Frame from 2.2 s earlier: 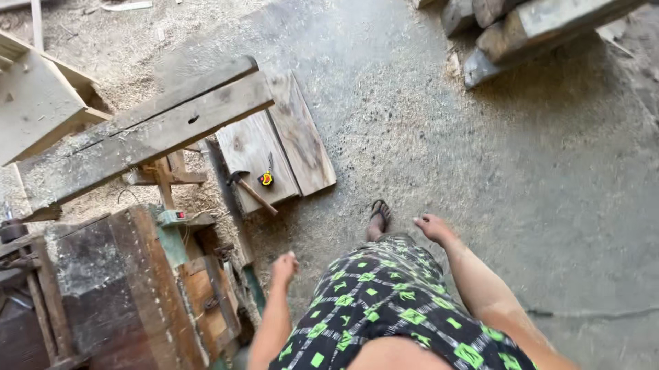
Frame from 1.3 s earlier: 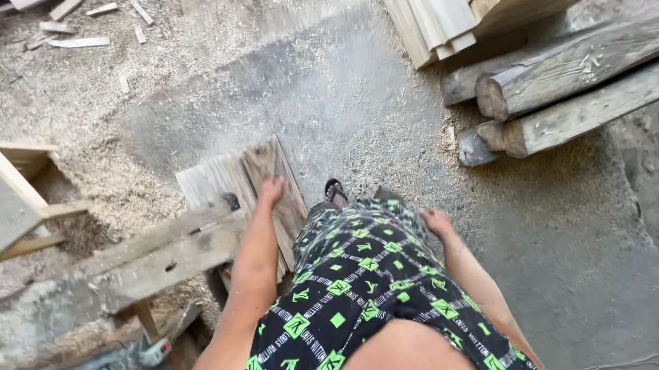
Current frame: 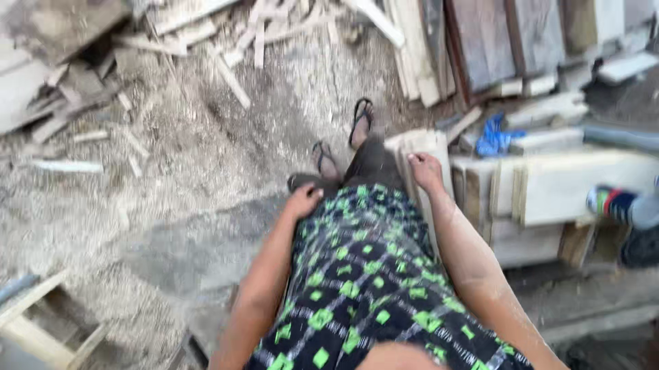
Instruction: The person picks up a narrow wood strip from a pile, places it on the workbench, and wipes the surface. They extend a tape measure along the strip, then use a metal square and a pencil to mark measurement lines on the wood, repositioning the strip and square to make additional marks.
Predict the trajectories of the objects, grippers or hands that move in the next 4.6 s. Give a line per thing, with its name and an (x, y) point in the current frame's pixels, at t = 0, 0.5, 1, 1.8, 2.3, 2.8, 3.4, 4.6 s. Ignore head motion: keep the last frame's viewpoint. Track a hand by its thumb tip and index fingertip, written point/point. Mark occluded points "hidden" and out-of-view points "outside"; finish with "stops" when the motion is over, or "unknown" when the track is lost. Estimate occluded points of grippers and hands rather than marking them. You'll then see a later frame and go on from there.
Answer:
narrow pale wood strip: (373, 15) outside (311, 0) (280, 257) outside outside outside outside
left hand: (329, 188)/(317, 177) (313, 161)/(286, 153) (331, 169)/(310, 165) (397, 352)/(376, 357) outside outside outside outside
right hand: (404, 148)/(406, 147) (356, 25)/(369, 10) (324, 71)/(323, 75) (244, 180)/(249, 190) outside outside outside outside

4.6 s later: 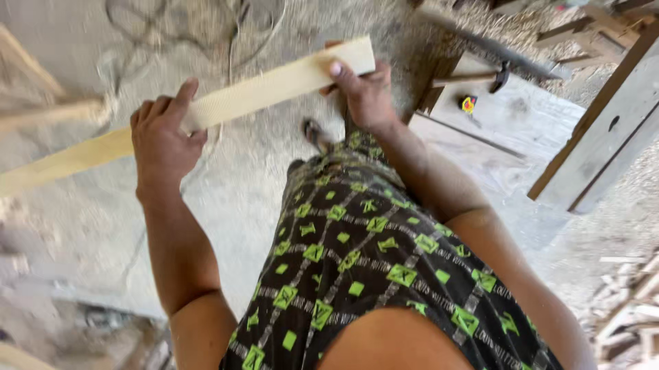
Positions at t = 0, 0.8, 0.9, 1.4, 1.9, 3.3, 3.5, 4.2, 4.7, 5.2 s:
narrow pale wood strip: (191, 117) outside outside outside outside outside outside outside outside outside
yellow and black tape measure: (468, 104) (468, 104) (468, 104) (468, 104) (468, 104) (462, 107) (459, 108) (443, 114) outside outside
left hand: (202, 132)/(193, 83) outside outside outside outside outside outside outside outside outside
right hand: (334, 62)/(328, 46) outside outside outside outside (452, 98)/(471, 107) (453, 100)/(469, 108) (458, 84)/(432, 97) outside outside

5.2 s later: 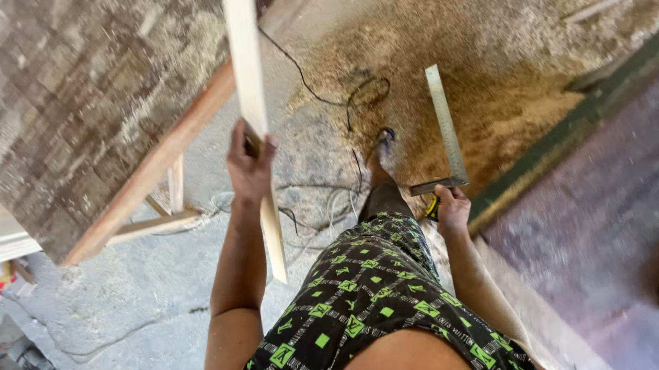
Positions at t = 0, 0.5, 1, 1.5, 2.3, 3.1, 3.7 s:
narrow pale wood strip: (253, 115) outside outside outside stops
yellow and black tape measure: (432, 209) (486, 95) outside outside outside outside outside
metal try square: (449, 142) outside outside outside outside stops
green electric planer: outside outside outside outside (158, 46) stops
left hand: (274, 139)/(257, 130) outside outside (237, 3)/(213, 5) (219, 54)/(216, 65) outside (224, 44)/(225, 46)
right hand: (438, 186)/(437, 187) (494, 67)/(492, 66) outside outside outside outside outside

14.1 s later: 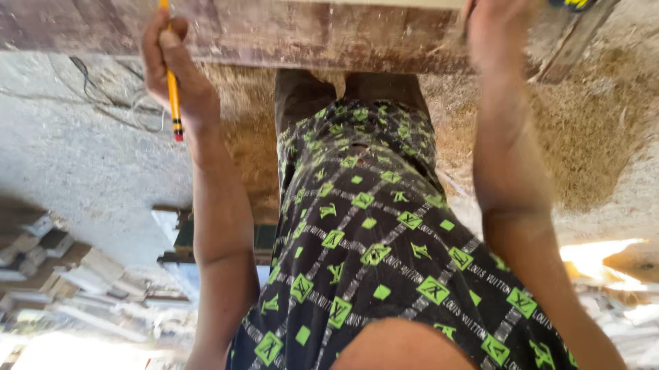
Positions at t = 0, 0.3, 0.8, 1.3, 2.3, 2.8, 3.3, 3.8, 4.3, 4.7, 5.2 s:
narrow pale wood strip: (360, 2) (360, 2) (360, 2) (360, 2) (360, 2) outside outside stops
metal try square: hidden outside (415, 2) (416, 2) (414, 1) outside outside outside outside outside outside
yellow pencil: (171, 77) (259, 47) (297, 37) (295, 34) (242, 34) (248, 20) (238, 41) (259, 21) (259, 24) (255, 23) (252, 22)
left hand: (170, 35)/(178, 14) (263, 18)/outside (300, 6)/outside outside (252, 7)/outside outside outside outside outside outside outside
right hand: outside (460, 3)/(465, 17) (467, 10)/(470, 26) (460, 9)/(467, 26) (460, 9)/(468, 28) (452, 6)/(462, 23) (450, 4)/(460, 18) outside/(464, 14) (454, 1)/(464, 17) outside outside

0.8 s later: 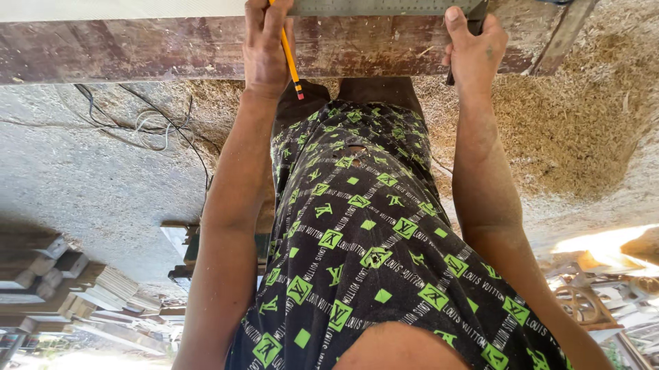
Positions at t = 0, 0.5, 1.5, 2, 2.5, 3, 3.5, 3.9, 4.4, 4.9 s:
narrow pale wood strip: (201, 7) (201, 7) (201, 7) (185, 0) outside stops
metal try square: (402, 6) (403, 6) (401, 5) (395, 2) outside outside outside (383, 4) (352, 2) (338, 2)
yellow pencil: (287, 49) (286, 46) (234, 50) (240, 37) (231, 57) (250, 37) (250, 39) (247, 39) (243, 38) (240, 36)
left hand: (289, 19)/outside (287, 12)/outside (242, 24)/(237, 3) outside (236, 8)/outside (270, 5)/(267, 4) (266, 6)/(266, 12) (263, 6)/(262, 12) stops
right hand: (453, 9)/(457, 25) (446, 9)/(455, 26) (446, 9)/(457, 27) (438, 7)/(449, 22) (435, 6)/(447, 18) (439, 1)/(451, 14) (440, 2)/(451, 17) outside (437, 1)/outside outside

